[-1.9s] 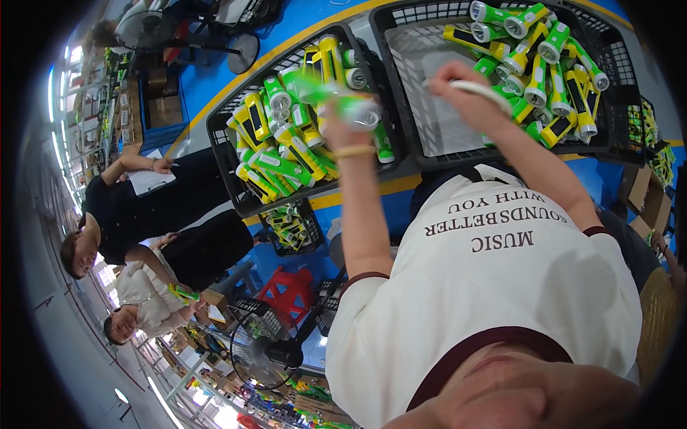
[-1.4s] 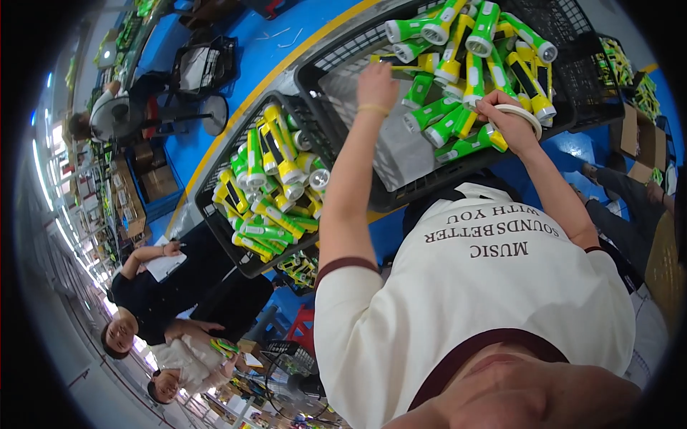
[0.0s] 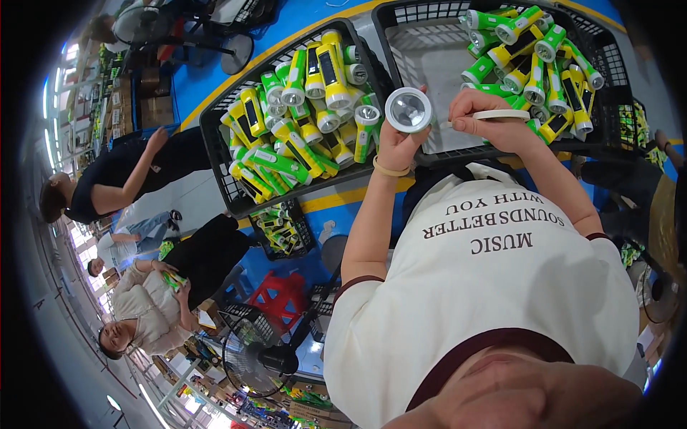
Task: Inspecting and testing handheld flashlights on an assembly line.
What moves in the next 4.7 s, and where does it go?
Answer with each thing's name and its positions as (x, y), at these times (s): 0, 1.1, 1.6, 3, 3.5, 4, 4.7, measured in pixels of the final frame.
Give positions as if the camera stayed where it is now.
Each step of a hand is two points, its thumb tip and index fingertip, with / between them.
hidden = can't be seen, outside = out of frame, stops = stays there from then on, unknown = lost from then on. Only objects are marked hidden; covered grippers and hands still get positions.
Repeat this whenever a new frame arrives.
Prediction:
roll of white tape: (500, 115) (510, 122) (534, 117) (614, 169) (580, 98) (514, 126) (566, 139)
green and yellow flashlight: (408, 114) (416, 115) (458, 94) (534, 20) (540, 68) (533, 124) (511, 103)
left hand: (429, 126)/(419, 98) (427, 124)/(423, 102) (458, 116)/(457, 94) (504, 44)/(486, 23) (500, 94)/(466, 36) (448, 83)/(456, 67) (493, 128)/(492, 95)
right hand: (456, 126)/(461, 124) (464, 131)/(468, 131) (501, 104)/(501, 102) (606, 143)/(605, 150) (546, 73)/(549, 74) (473, 131)/(483, 120) (551, 107)/(547, 109)

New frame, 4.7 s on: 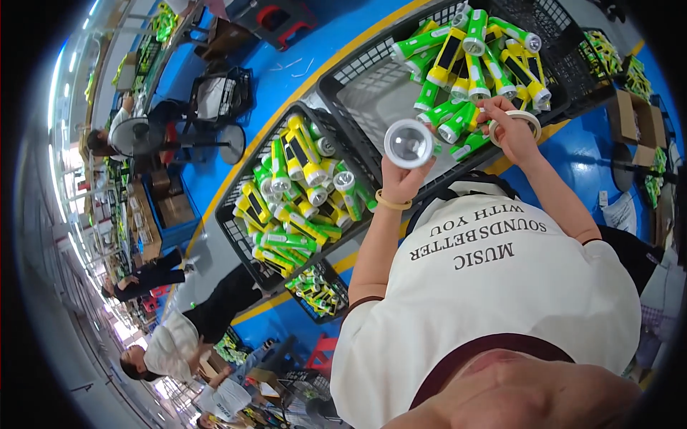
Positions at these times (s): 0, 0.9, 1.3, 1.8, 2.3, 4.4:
roll of white tape: (516, 127) (491, 126) (488, 130) (495, 130) (502, 133) (473, 147)
green and yellow flashlight: (410, 146) (411, 148) (417, 148) (418, 148) (392, 132) (339, 137)
left hand: (434, 159)/(420, 130) (425, 162)/(413, 141) (429, 160)/(415, 133) (429, 169)/(418, 138) (400, 138)/(393, 114) (345, 133)/(336, 117)
right hand: (490, 104)/(487, 109) (463, 127)/(461, 128) (457, 137)/(455, 139) (461, 152)/(463, 149) (468, 154)/(471, 150) (427, 174)/(433, 168)

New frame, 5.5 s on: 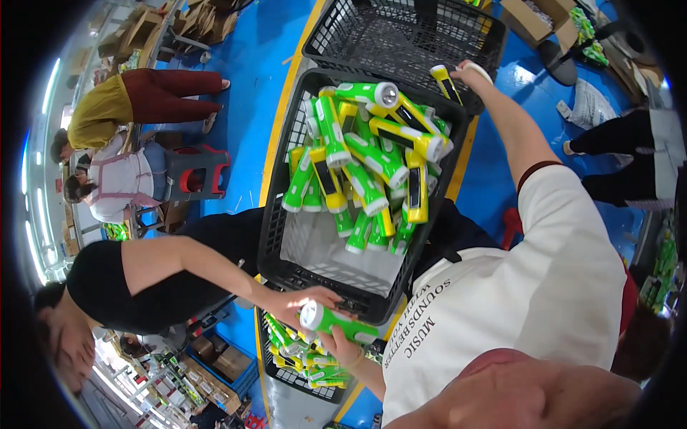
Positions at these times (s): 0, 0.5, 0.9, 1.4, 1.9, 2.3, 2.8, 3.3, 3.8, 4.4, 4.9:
roll of white tape: (478, 73) (472, 80) (431, 77) (363, 262) (378, 250) (383, 243) (387, 242) (401, 235) (404, 242) (410, 247) (413, 245)
green and yellow flashlight: (337, 324) (286, 374) (229, 375) (211, 359) (211, 359) (211, 359) (211, 359) (211, 359) hidden hidden hidden
green and yellow flashlight: (447, 85) (451, 78) (383, 103) (305, 362) (292, 377) (292, 389) (264, 394) (249, 395) (241, 398) (224, 393) (247, 405)
left hand: (330, 326)/(318, 312) (247, 388)/(227, 366) (267, 347)/(262, 336) (332, 334)/(314, 324) (295, 360)/(289, 355) (301, 356)/(295, 357) (266, 363)/(264, 375) (252, 366)/(250, 377) (242, 361)/(238, 369) (226, 331)/(212, 340) (244, 344)/(238, 352)
right hand: (450, 72)/(459, 68) (446, 80)/(455, 75) (407, 93)/(380, 64) (335, 284)/(327, 271) (347, 262)/(343, 252) (349, 256)/(346, 243) (356, 258)/(356, 247) (365, 251)/(367, 241) (367, 257)/(368, 247) (372, 263)/(374, 251) (374, 262)/(376, 251)

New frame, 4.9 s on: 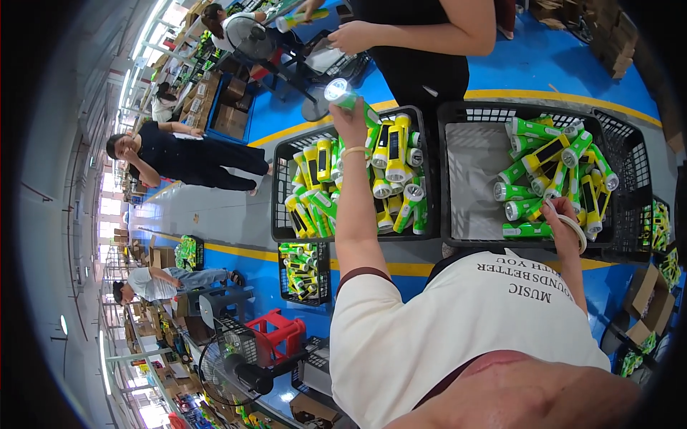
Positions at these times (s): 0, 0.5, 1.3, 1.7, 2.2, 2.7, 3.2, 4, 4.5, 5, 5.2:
roll of white tape: (571, 232) (570, 229) (579, 227) (574, 218) (549, 203) (541, 201) (533, 198) (587, 225) (542, 207) (535, 211) (542, 207)
green and yellow flashlight: (352, 104) (365, 106) (439, 69) (439, 69) (439, 69) (439, 69) hidden hidden hidden hidden hidden
green and yellow flashlight: (515, 192) (515, 192) (507, 191) (506, 188) (497, 206) (486, 204) (374, 188) hidden hidden hidden hidden
green and yellow flashlight: (524, 209) (524, 209) (524, 209) (524, 209) (524, 209) (524, 209) (524, 209) (508, 190) (494, 212) (487, 208) (484, 205)
left hand: (359, 102)/(342, 98) (342, 108)/(343, 101) (505, 195)/(488, 185) (496, 170)/(502, 166) (502, 210)/(501, 178) (487, 194)/(488, 179) (380, 179)/(369, 179) (502, 190)/(495, 170) (500, 210)/(497, 193) (482, 196)/(489, 187) (487, 194)/(491, 190)
right hand: (545, 208)/(549, 207) (546, 206)/(546, 205) (569, 201)/(564, 202) (554, 201)/(550, 203) (513, 203)/(513, 206) (503, 194)/(513, 194) (502, 181)/(507, 186) (569, 198)/(567, 205) (513, 200)/(513, 204) (500, 199)/(509, 204) (505, 199)/(513, 202)

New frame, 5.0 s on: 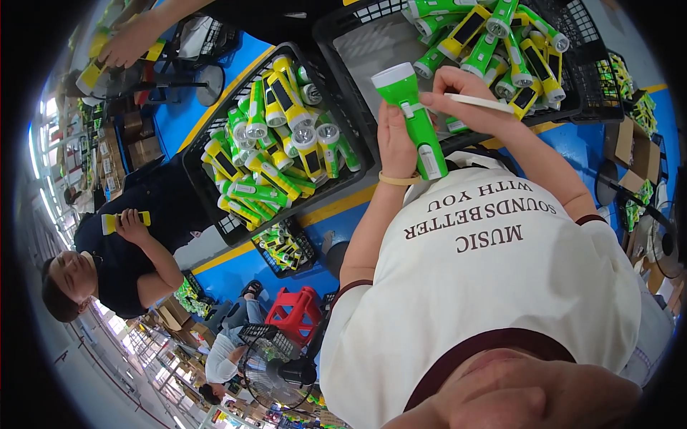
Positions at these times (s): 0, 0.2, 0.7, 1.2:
roll of white tape: (480, 103) (487, 96) (518, 88) (516, 97)
green and yellow flashlight: (413, 120) (408, 119) (369, 112) (276, 150)
left hand: (401, 109)/(407, 93) (407, 103)/(411, 96) (389, 122)/(358, 99) (289, 153)/(272, 157)
right hand: (427, 102)/(442, 104) (433, 102)/(445, 101) (474, 75)/(479, 77) (473, 88)/(476, 87)

